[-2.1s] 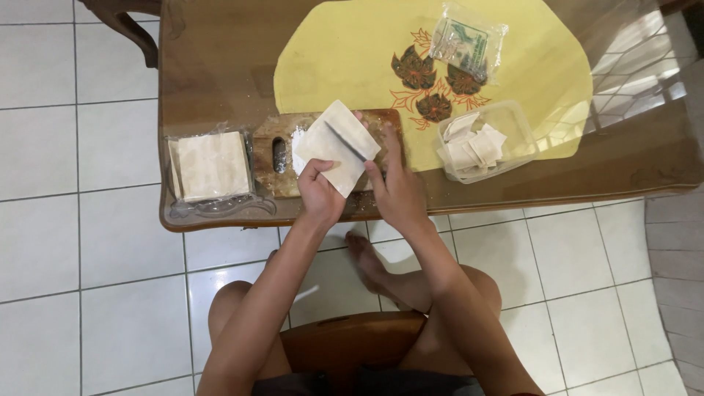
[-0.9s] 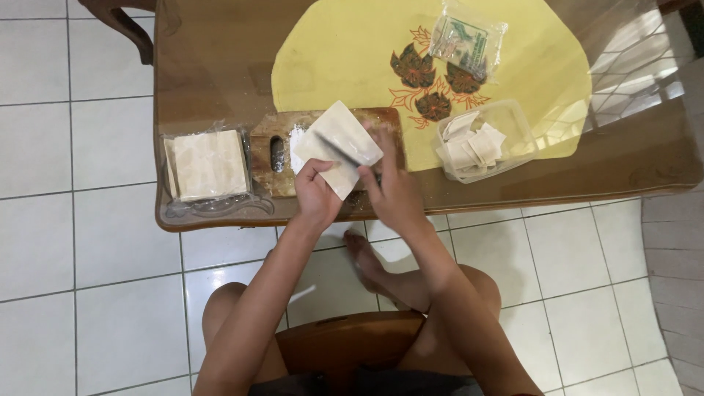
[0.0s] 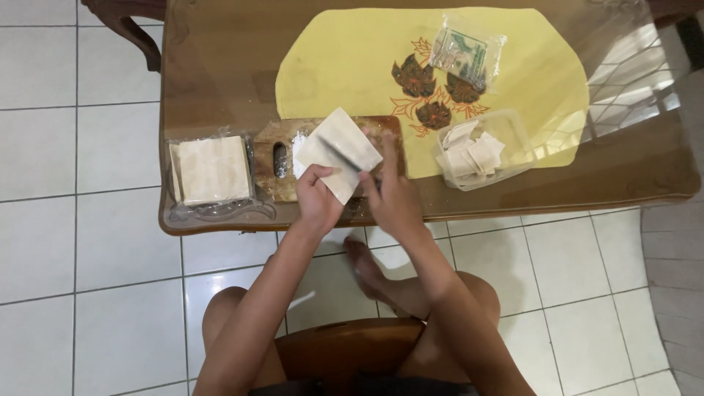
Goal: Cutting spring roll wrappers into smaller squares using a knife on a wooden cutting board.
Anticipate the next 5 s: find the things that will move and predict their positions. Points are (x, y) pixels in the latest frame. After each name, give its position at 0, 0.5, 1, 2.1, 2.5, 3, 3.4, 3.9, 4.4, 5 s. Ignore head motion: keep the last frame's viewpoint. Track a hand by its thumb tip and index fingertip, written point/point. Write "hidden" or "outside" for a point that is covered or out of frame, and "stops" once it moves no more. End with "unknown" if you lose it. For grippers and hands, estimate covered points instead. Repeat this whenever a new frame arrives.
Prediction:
small kitchen knife: (351, 164) (355, 159) (360, 155) (335, 170) (337, 170) (349, 162) (346, 164) (357, 159) (372, 149) (355, 166)
left hand: (333, 160)/(345, 141) (330, 155)/(344, 136) (327, 157)/(342, 140) (335, 167)/(345, 156) (334, 170)/(342, 161) (327, 161)/(338, 149) (324, 160)/(336, 146) (322, 145)/(334, 126) (317, 148)/(329, 130) (317, 159)/(329, 142)
right hand: (363, 169)/(390, 130) (364, 165)/(392, 128) (369, 163)/(396, 125) (363, 162)/(384, 125) (362, 165)/(384, 126) (358, 167)/(383, 128) (356, 165)/(382, 125) (365, 166)/(396, 123) (377, 161)/(406, 124) (363, 168)/(388, 127)

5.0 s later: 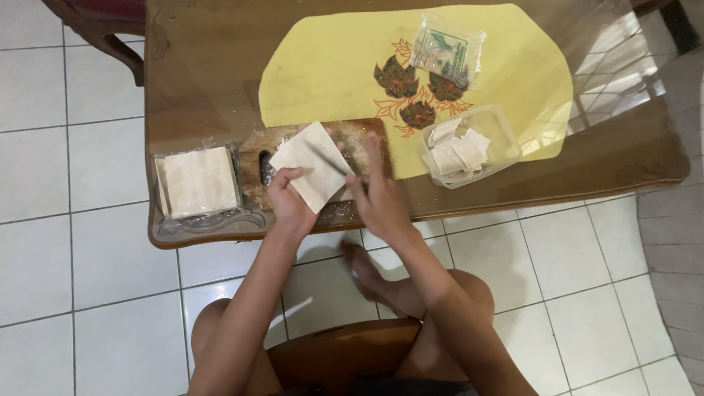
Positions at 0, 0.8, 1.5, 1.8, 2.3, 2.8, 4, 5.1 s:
small kitchen knife: (338, 171) (332, 167) (338, 165) (320, 179) (332, 165) (334, 166) (329, 171) (334, 166)
left hand: (302, 165)/(314, 148) (301, 158)/(314, 139) (298, 156)/(309, 132) (301, 161)/(311, 140) (307, 164)/(320, 149) (313, 171)/(324, 160) (298, 156)/(311, 138) (293, 166)/(297, 126)

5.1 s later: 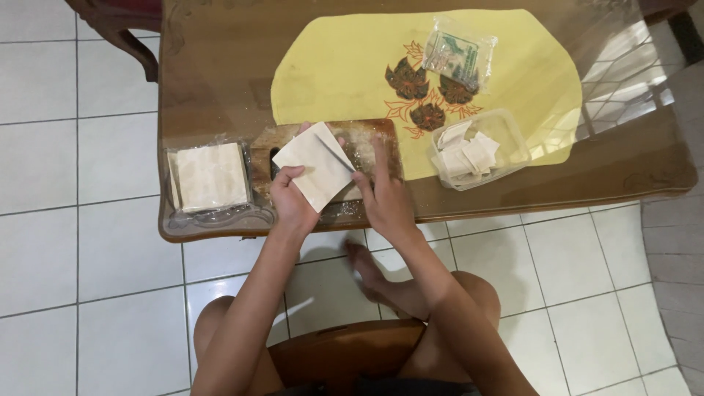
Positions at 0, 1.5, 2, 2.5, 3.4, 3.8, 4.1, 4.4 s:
left hand: (305, 163)/(310, 124) (295, 149)/(307, 122) (299, 148)/(312, 124) (310, 164)/(323, 144) (315, 166)/(328, 152) stops

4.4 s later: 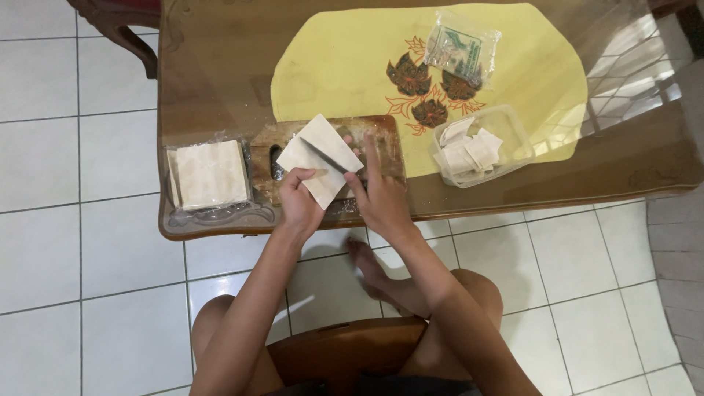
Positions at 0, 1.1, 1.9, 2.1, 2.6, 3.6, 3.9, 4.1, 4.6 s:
small kitchen knife: (334, 165) (343, 156) (346, 151) (351, 150) (348, 152) (348, 153) (337, 163) (349, 153) (341, 165)
right hand: (343, 168)/(369, 124) (354, 164)/(378, 127) (357, 159)/(382, 121) (361, 157)/(387, 120) (357, 159)/(385, 120) (360, 160)/(384, 123) (349, 167)/(372, 126) (358, 160)/(385, 121) (350, 171)/(371, 131)

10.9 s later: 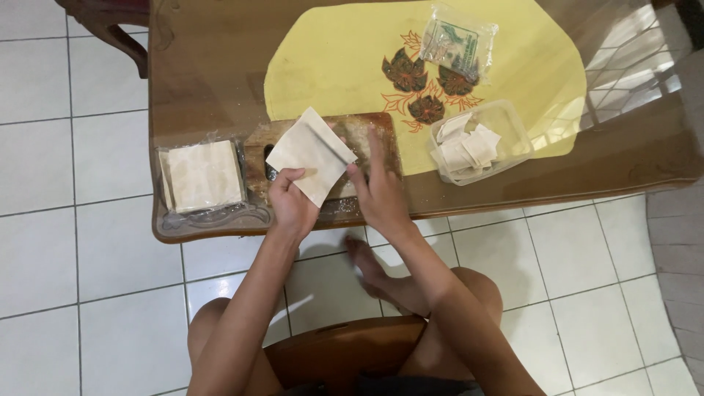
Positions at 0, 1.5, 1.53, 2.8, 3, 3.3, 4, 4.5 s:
small kitchen knife: (338, 156) (318, 174) (317, 173) (322, 170) (333, 157) (318, 171) (340, 154) (334, 159)
right hand: (348, 161)/(370, 122) (328, 175)/(349, 128) (324, 179)/(345, 130) (337, 174)/(358, 134) (342, 161)/(367, 121) (333, 176)/(351, 136) (351, 160)/(371, 123) (341, 165)/(359, 127)

